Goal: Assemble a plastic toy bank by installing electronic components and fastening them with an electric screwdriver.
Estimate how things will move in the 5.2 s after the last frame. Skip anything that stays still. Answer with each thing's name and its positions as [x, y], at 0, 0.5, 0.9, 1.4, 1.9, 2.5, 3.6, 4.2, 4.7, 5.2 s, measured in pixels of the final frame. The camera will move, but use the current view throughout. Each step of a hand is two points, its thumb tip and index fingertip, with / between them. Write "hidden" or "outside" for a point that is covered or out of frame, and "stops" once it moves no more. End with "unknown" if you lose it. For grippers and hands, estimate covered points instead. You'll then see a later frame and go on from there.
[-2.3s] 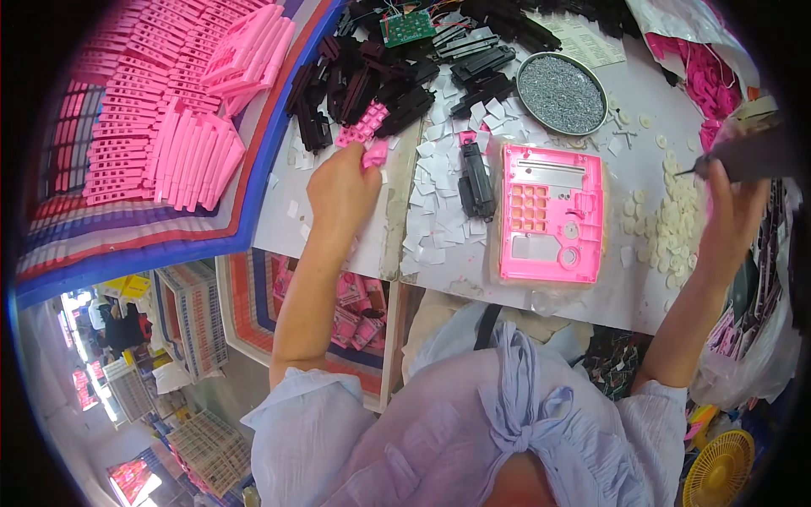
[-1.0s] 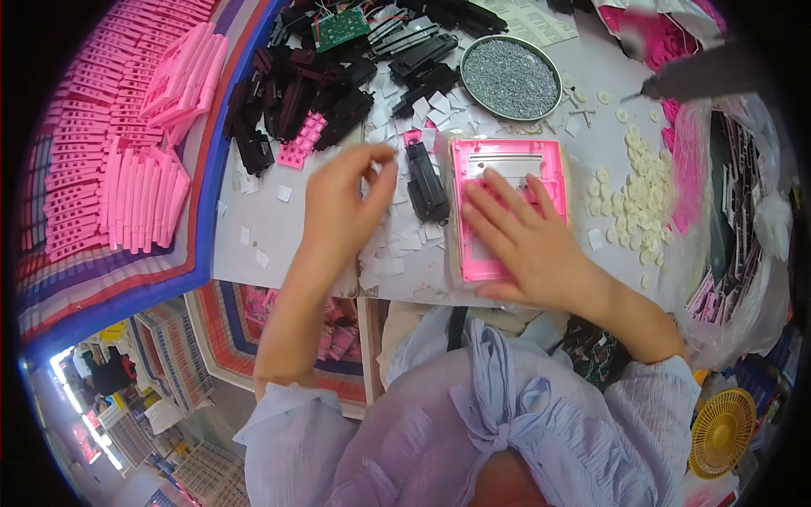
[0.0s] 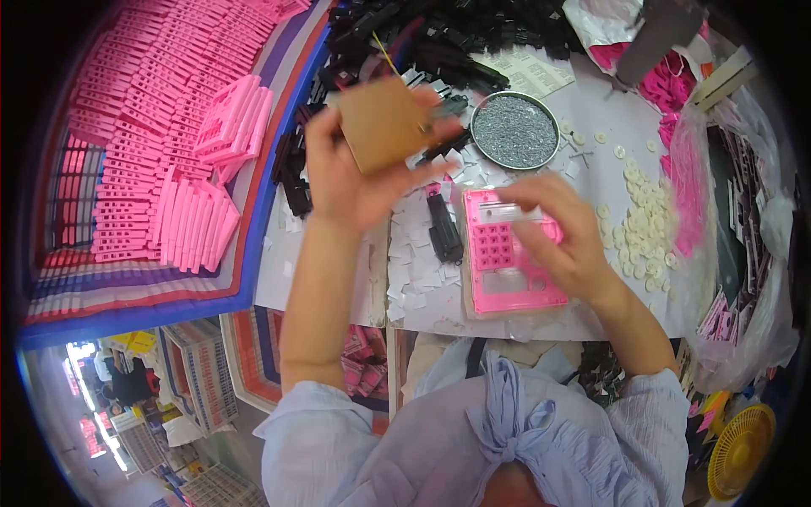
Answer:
gray electric screwdriver: [659, 35] [659, 35] [659, 35] [659, 35] [659, 35] [659, 35] [659, 35] [659, 35] [696, 115] [653, 229]
brown and green circuit board with wires: [384, 123] [432, 231] [436, 236] [423, 237] [414, 238] [515, 334] [500, 243] [494, 244] [503, 244] [503, 244]
left hand: [338, 98]/[420, 84] [394, 211]/[433, 200] [429, 244]/[440, 221] [411, 241]/[429, 218] [408, 250]/[428, 218] [509, 349]/[523, 327] [493, 309]/[495, 267] [501, 143]/[495, 137] [512, 111]/[496, 109] [517, 259]/[519, 253]
right hand: [512, 239]/[508, 195] [549, 202]/[537, 205] [527, 191]/[500, 144] [533, 232]/[536, 222] [537, 268]/[505, 274] [537, 345]/[516, 304] [516, 259]/[512, 213] [507, 295]/[501, 249] [698, 124]/[675, 81] [608, 258]/[601, 202]

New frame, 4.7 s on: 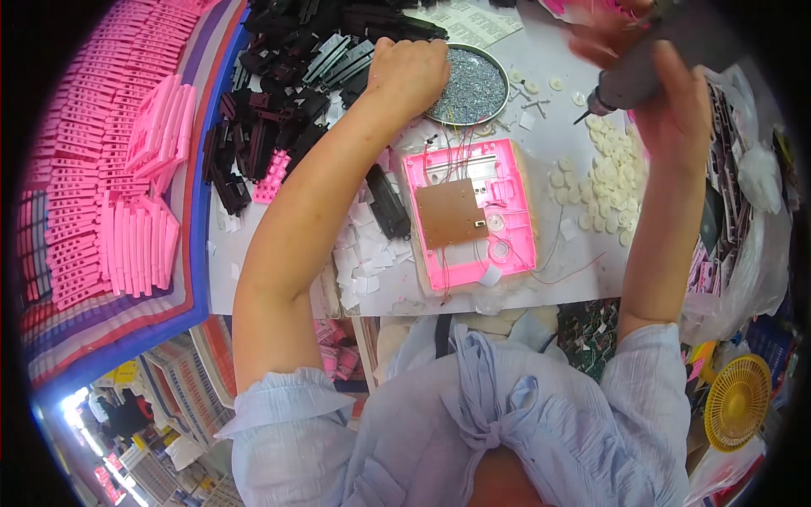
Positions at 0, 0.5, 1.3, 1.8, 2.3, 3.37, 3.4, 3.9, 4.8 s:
gray electric screwdriver: [672, 53] [654, 201] [624, 181] [562, 151] [625, 180] [571, 209] [570, 209] [551, 215] [594, 156]
left hand: [446, 66]/[428, 66] [468, 229]/[469, 223] [443, 227]/[443, 217] [443, 238]/[445, 228] [456, 240]/[448, 231] [441, 87]/[434, 90] [441, 86]/[432, 90] [436, 224]/[430, 216] [440, 256]/[435, 242]
right hand: [673, 64]/[640, 17] [580, 230]/[564, 158] [515, 205]/[512, 161] [458, 181]/[467, 155] [515, 220]/[491, 161] [460, 249]/[466, 211] [457, 250]/[465, 213] [442, 257]/[449, 230] [437, 210]/[439, 179]

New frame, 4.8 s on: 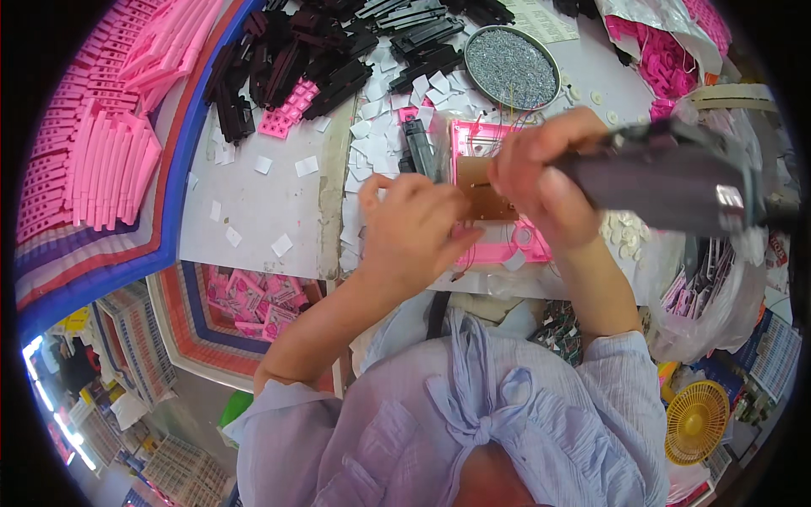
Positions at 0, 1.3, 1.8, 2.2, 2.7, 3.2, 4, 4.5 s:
gray electric screwdriver: [653, 175] [595, 78] stops
left hand: [463, 229]/[466, 213] [462, 218]/[469, 196] [462, 226]/[466, 217] [462, 230]/[465, 221] [458, 228]/[460, 221] [457, 226]/[461, 221] [467, 223]/[472, 221] [471, 222]/[475, 215]
right hand: [531, 178]/[533, 148] [517, 260]/[513, 249] [492, 218]/[491, 208] [491, 226]/[492, 216] [492, 225]/[489, 216] [496, 222]/[494, 213] [495, 234]/[499, 218] [489, 253]/[487, 238]

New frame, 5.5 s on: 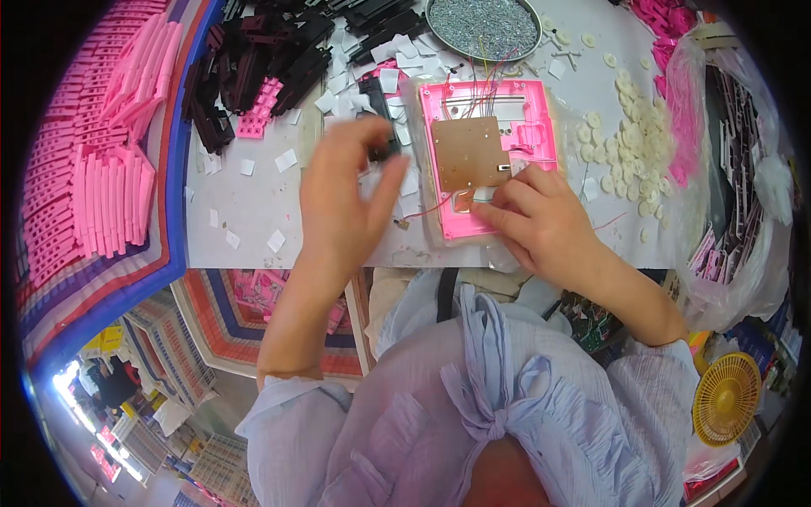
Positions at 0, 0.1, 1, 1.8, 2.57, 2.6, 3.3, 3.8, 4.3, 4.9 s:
left hand: [398, 160]/[396, 127] [406, 207]/[418, 169] [480, 205]/[494, 196] [501, 238]/[517, 224] [501, 239]/[529, 217] [505, 231]/[528, 208] [463, 108]/[457, 104] [458, 98]/[453, 96] [480, 112]/[481, 100] [487, 120]/[483, 110]
right hand: [501, 233]/[478, 206] [498, 229]/[474, 200] [531, 232]/[531, 189] [546, 229]/[544, 221] [532, 160]/[518, 139] [527, 141]/[515, 126] [492, 74]/[493, 76] [474, 157]/[471, 141] [506, 85]/[488, 64] [516, 167]/[524, 162]

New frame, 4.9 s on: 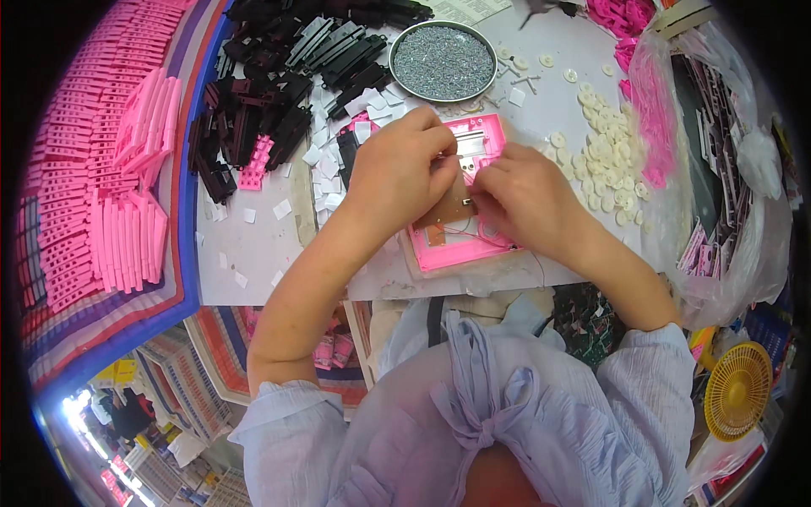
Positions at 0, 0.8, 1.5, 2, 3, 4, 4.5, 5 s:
left hand: [450, 159]/[445, 150] [458, 156]/[450, 145] [458, 152]/[452, 143] [461, 153]/[458, 141] [407, 103]/[391, 99] [431, 160]/[431, 150] [427, 165]/[424, 154] [409, 166]/[407, 158]
right hand: [483, 198]/[489, 192] [494, 175]/[489, 162] [479, 163]/[480, 151] [492, 189]/[479, 177] [479, 182]/[472, 165] [476, 62]/[467, 43] outside [547, 30]/[549, 21]

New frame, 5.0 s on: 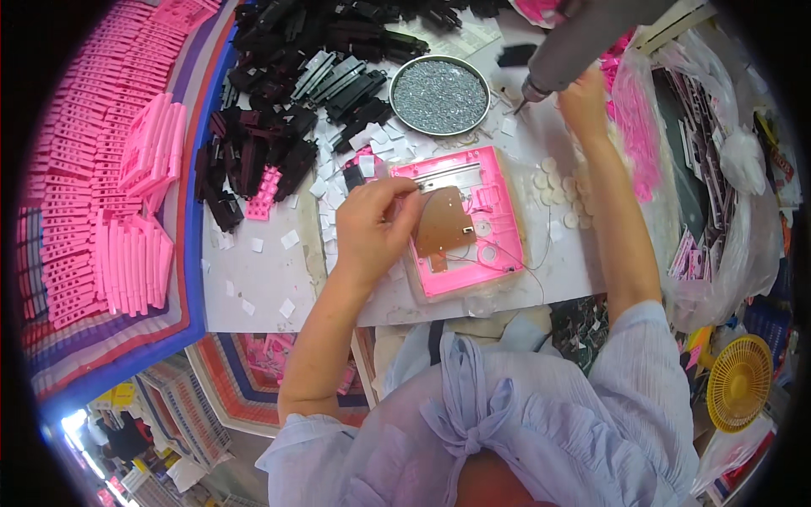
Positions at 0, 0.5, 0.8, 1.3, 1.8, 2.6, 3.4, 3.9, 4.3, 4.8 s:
gray electric screwdriver: [585, 35] [585, 35] [585, 35] [585, 35] [585, 35] hidden [637, 55] [669, 172] [664, 198] [632, 177]
black plastic roller housing: [522, 56] [476, 216] [481, 214] [458, 212] [457, 215] [450, 228] [465, 208] [465, 208] [465, 208] [449, 218]
left hand: [414, 196]/[412, 188] [416, 195]/[415, 186] [430, 197]/[431, 189] [417, 195]/[418, 187] [436, 208]/[435, 199] [444, 203]/[439, 198] [450, 96]/[441, 91] [467, 215]/[467, 210] [465, 231]/[457, 223] [447, 242]/[434, 206]
right hand: [539, 61]/[541, 52] [476, 235]/[457, 191] [494, 235]/[467, 187] [478, 233]/[452, 183] [484, 233]/[462, 191] [478, 237]/[467, 211] [599, 42]/outside [603, 192]/[574, 110] [571, 239]/[556, 160] [474, 212]/[483, 160]

